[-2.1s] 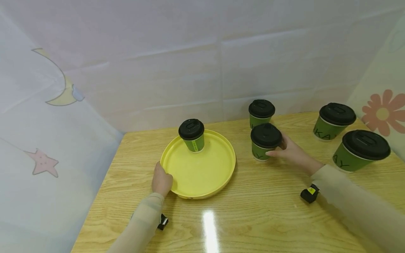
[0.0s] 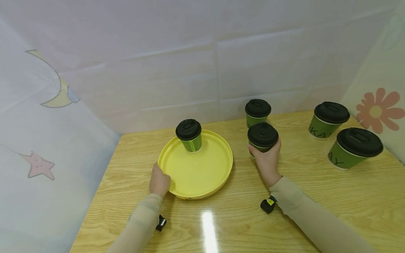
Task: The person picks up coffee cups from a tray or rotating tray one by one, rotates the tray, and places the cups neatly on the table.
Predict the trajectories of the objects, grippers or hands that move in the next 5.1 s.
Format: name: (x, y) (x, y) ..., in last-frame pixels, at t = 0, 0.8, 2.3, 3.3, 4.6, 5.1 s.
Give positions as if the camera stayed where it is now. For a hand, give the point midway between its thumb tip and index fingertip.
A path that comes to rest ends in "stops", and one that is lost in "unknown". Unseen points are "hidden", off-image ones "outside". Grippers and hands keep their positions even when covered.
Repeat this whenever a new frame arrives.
right hand: (267, 138) (267, 135) (271, 137) (271, 138) (274, 134) (273, 133)

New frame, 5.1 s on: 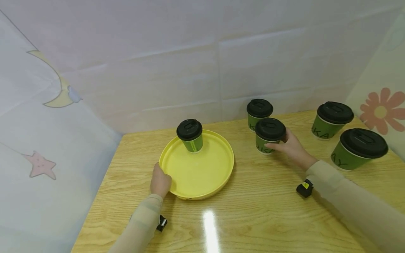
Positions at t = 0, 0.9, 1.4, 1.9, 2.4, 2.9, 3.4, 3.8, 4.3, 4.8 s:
right hand: (275, 134) (274, 133) (276, 134) (288, 134) (292, 139) (289, 144) (279, 147) (266, 147) (254, 145) (245, 145)

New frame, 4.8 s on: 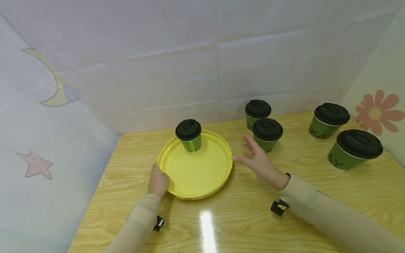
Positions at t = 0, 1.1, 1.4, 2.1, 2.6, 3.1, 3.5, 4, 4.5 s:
right hand: (244, 145) (235, 142) (235, 142) (228, 141) stops

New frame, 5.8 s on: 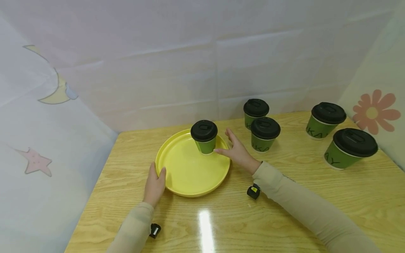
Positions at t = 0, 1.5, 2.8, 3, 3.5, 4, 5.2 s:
green coffee cup with black lid: (204, 137) (204, 137) (208, 148) (208, 148) (213, 146) (226, 147) (262, 156)
right hand: (226, 138) (225, 139) (217, 144) (216, 146) (219, 144) (231, 146) (259, 155)

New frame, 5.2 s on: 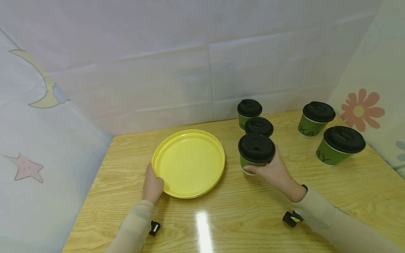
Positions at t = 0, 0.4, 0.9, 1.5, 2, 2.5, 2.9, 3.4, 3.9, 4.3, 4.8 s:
green coffee cup with black lid: (256, 153) (263, 156) (266, 159) (268, 162) (268, 163) (268, 164) (268, 164) (268, 164) (268, 164) (268, 163) (273, 160)
right hand: (254, 154) (260, 158) (263, 161) (265, 163) (265, 166) (279, 164) (279, 160) (275, 162) (275, 163) (275, 162) (277, 160)

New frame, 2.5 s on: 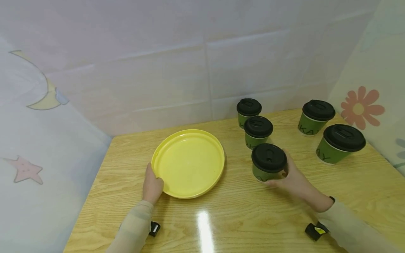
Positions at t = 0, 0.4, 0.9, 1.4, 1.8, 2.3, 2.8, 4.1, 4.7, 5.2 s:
right hand: (279, 163) (279, 159) (275, 161) (274, 162) (275, 161) (277, 159) (278, 160) (281, 163) (287, 157) (283, 159)

